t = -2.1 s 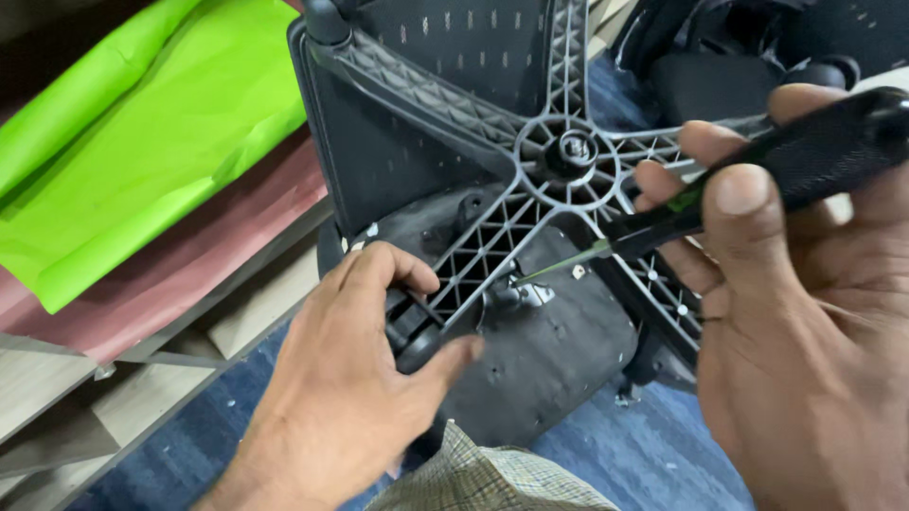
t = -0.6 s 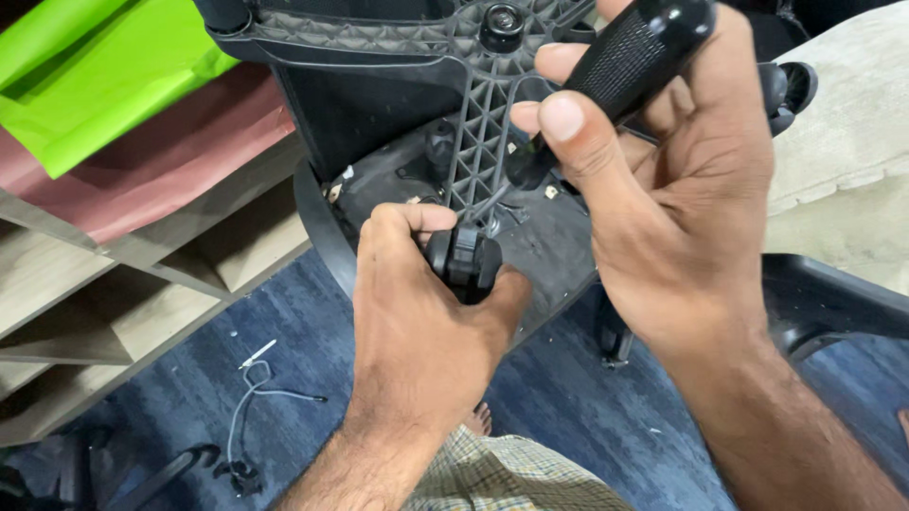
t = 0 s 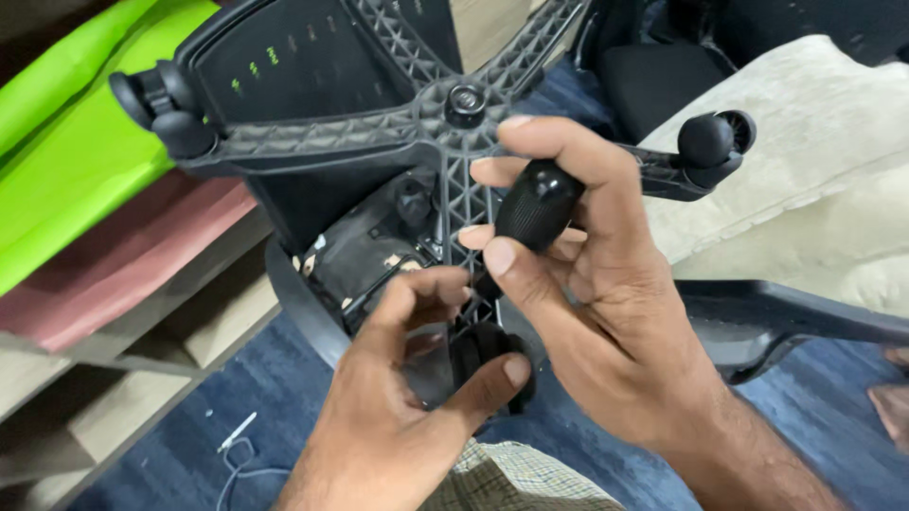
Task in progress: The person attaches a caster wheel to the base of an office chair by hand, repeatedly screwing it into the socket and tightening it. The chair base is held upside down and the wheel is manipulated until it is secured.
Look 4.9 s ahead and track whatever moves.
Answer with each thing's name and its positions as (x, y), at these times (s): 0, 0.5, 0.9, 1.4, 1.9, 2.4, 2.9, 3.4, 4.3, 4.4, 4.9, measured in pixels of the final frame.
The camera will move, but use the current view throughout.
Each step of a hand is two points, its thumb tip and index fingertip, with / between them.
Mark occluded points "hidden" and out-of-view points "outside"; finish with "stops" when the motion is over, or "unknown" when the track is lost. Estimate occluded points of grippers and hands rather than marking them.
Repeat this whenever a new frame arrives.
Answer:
black-handled screwdriver: (523, 227) (490, 209) (498, 218) (532, 223) (536, 245) (526, 253) (507, 263) (469, 291) (506, 274) (513, 290) (517, 273)
five-legged chair base: (463, 114) (475, 119) (475, 119) (475, 119) (475, 119) (478, 126) (463, 133) (463, 134) (484, 122) stops
black caster wheel: (490, 366) (508, 410) stops
left hand: (521, 364)/(469, 285) (476, 288)/(475, 237) (476, 307)/(477, 212) (512, 312)/(497, 238) (518, 319)/(500, 253) (504, 326)/(499, 266) (477, 343)/(477, 266) (460, 342)/(478, 267) (474, 351)/(463, 269) (482, 351)/(484, 283) (479, 347)/(473, 272)
right hand: (501, 256)/(520, 136) (472, 216)/(478, 118) (459, 246)/(461, 143) (509, 248)/(514, 170) (502, 275)/(511, 182) (477, 281)/(496, 175) (440, 294)/(467, 190) (420, 320)/(432, 220) (490, 309)/(487, 207) (492, 326)/(499, 226) (515, 300)/(508, 204)

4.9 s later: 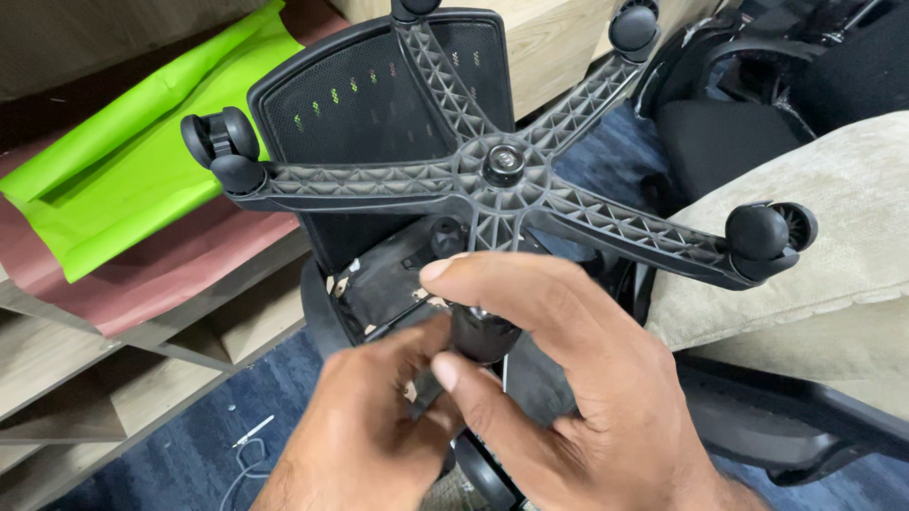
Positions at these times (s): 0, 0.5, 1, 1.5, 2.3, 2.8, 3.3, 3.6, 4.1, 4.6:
black-handled screwdriver: (483, 335) (503, 307) (478, 304) (476, 292) (431, 279) (484, 281) (505, 285) (507, 289) (457, 311) (442, 306)
left hand: (447, 399)/(455, 320) (459, 389)/(462, 299) (452, 376)/(480, 300) (451, 369)/(474, 320) (405, 366)/(439, 308) (484, 366)/(472, 294) (496, 366)/(466, 324) (502, 376)/(511, 317) (450, 390)/(451, 348) (433, 379)/(424, 329)
right hand: (456, 372)/(451, 279) (485, 343)/(479, 236) (450, 343)/(448, 232) (416, 304)/(444, 210) (391, 310)/(404, 199) (443, 314)/(452, 218) (458, 311)/(489, 227) (489, 325)/(495, 223) (419, 347)/(426, 246) (372, 334)/(394, 242)

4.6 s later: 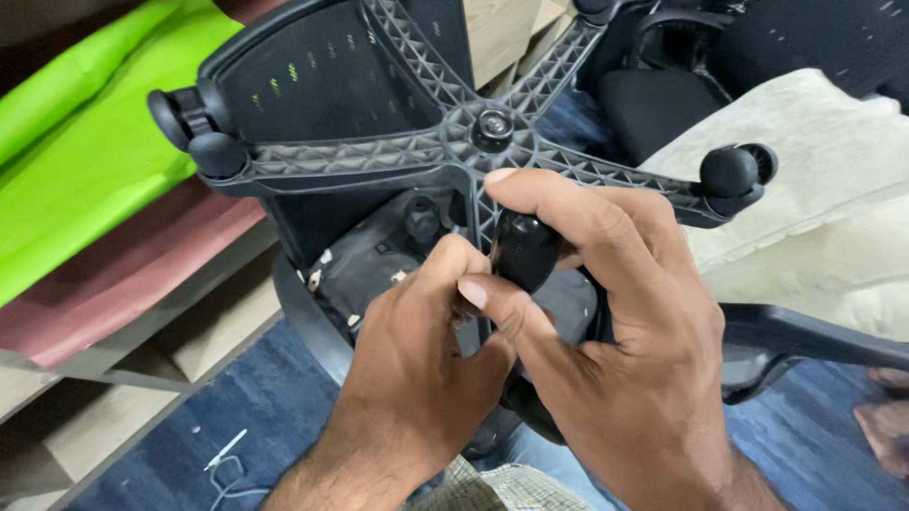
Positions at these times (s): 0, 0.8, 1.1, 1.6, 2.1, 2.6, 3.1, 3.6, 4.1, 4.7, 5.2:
black-handled screwdriver: (523, 255) (530, 235) (535, 254) (533, 257) (585, 220) (593, 220) (568, 230) (566, 226) (569, 239) (619, 232) (591, 242)
left hand: (500, 336)/(487, 288) (527, 321)/(525, 266) (526, 335)/(544, 288) (496, 343)/(500, 306) (533, 341)/(550, 316) (565, 337)/(572, 310) (546, 325)/(556, 305) (547, 324)/(561, 297) (551, 334)/(574, 272) (599, 309)/(594, 277) (584, 332)/(566, 292)
right hand: (472, 283)/(507, 182) (521, 277)/(534, 163) (486, 280)/(520, 179) (485, 294)/(519, 179) (551, 274)/(612, 111) (555, 272)/(599, 114) (535, 280)/(568, 135) (538, 275)/(561, 135) (541, 268)/(559, 176) (612, 247)/(612, 159) (603, 280)/(598, 153)

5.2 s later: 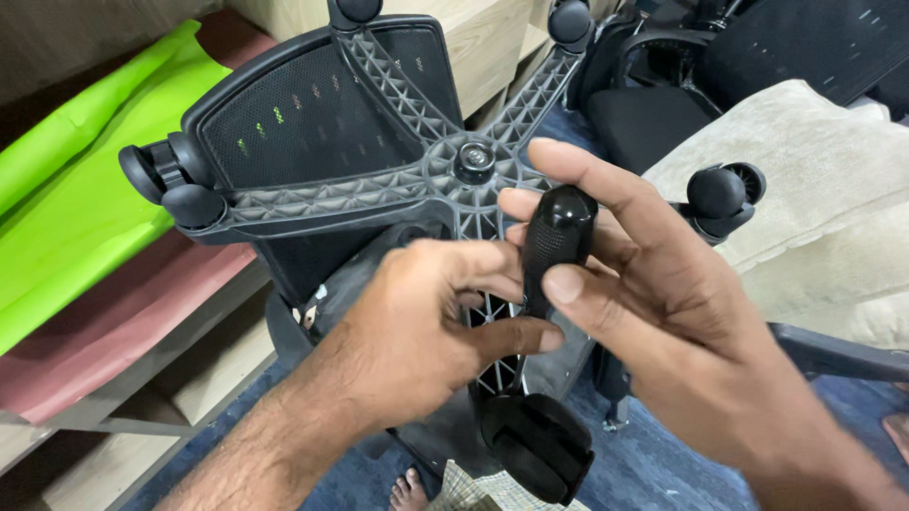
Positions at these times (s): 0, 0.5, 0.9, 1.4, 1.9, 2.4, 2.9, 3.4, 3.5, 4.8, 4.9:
black-handled screwdriver: (554, 253) (538, 257) (551, 254) (549, 260) (567, 260) (575, 257) (551, 205) (511, 232) (509, 230) (536, 243) (537, 244)
left hand: (555, 343)/(537, 304) (544, 345)/(559, 305) (545, 349)/(526, 304) (557, 357)/(554, 274) (545, 347)/(546, 305) (539, 344)/(562, 307) (543, 302)/(554, 250) (524, 321)/(518, 268) (523, 318)/(531, 270) (518, 331)/(511, 295) (535, 328)/(520, 282)
right hand: (566, 290)/(552, 166) (544, 292)/(530, 172) (537, 278)/(508, 203) (505, 296)/(514, 192) (515, 304)/(528, 185) (540, 287)/(554, 157) (512, 248)/(529, 109) (474, 269)/(481, 177) (485, 266)/(484, 174) (492, 285)/(513, 173) (497, 277)/(511, 177)

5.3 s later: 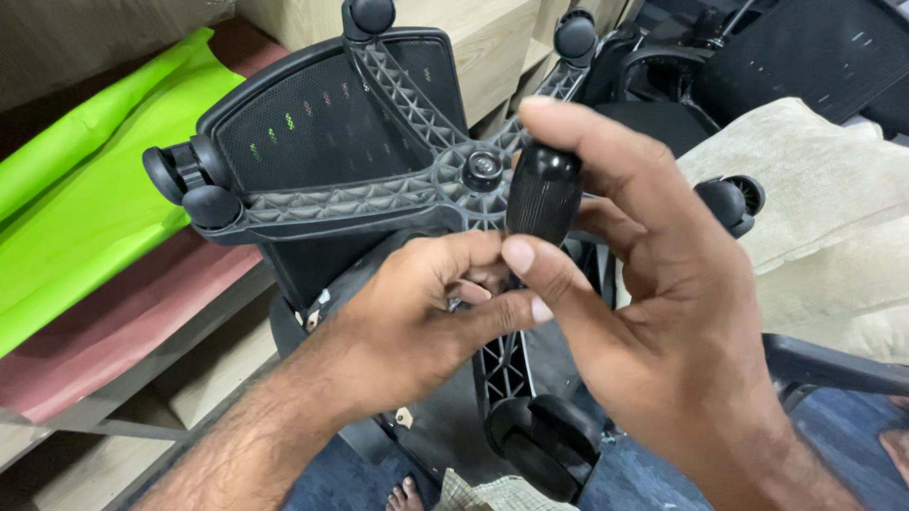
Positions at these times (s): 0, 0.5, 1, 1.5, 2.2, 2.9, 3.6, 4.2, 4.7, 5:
black-handled screwdriver: (540, 210) (507, 228) (509, 240) (506, 249) (517, 239) (508, 264) (523, 254) (517, 222) (502, 255) (512, 249)
left hand: (541, 311)/(541, 298) (514, 317)/(532, 304) (520, 335)/(490, 306) (492, 329)/(484, 287) (506, 329)/(508, 291) (483, 356)/(510, 285) (491, 336)/(504, 299) (504, 312)/(498, 276) (467, 337)/(486, 319) (509, 313)/(498, 289)
right hand: (517, 259)/(543, 121) (490, 271)/(493, 147) (468, 269)/(476, 191) (463, 286)/(480, 192) (478, 270)/(483, 193) (478, 295)/(474, 191) (502, 290)/(503, 175) (475, 272)/(501, 135) (464, 295)/(484, 189) (473, 271)/(493, 181)

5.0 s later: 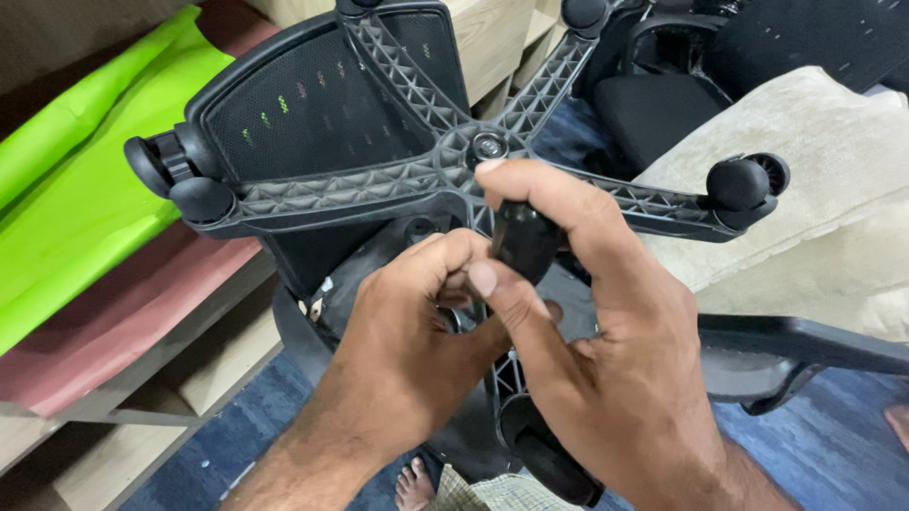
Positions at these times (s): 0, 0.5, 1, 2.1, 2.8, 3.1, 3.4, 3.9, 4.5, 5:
black-handled screwdriver: (523, 246) (513, 227) (514, 209) (501, 200) (513, 195) (508, 201) (516, 199) (513, 204) (528, 203) (529, 207)
left hand: (520, 312)/(508, 287) (505, 304)/(507, 263) (532, 306)/(527, 241) (517, 290)/(492, 264) (518, 282)/(533, 233) (533, 284)/(535, 227) (520, 293)/(506, 278) (518, 294)/(503, 280) (535, 292)/(514, 281) (546, 295)/(540, 257)
right hand: (481, 272)/(502, 173) (476, 258)/(496, 157) (472, 235)/(480, 147) (470, 246)/(463, 126) (486, 239)/(481, 117) (477, 245)/(477, 137) (498, 247)/(511, 94) (504, 243)/(498, 109) (513, 242)/(511, 88) (517, 240)/(513, 94)

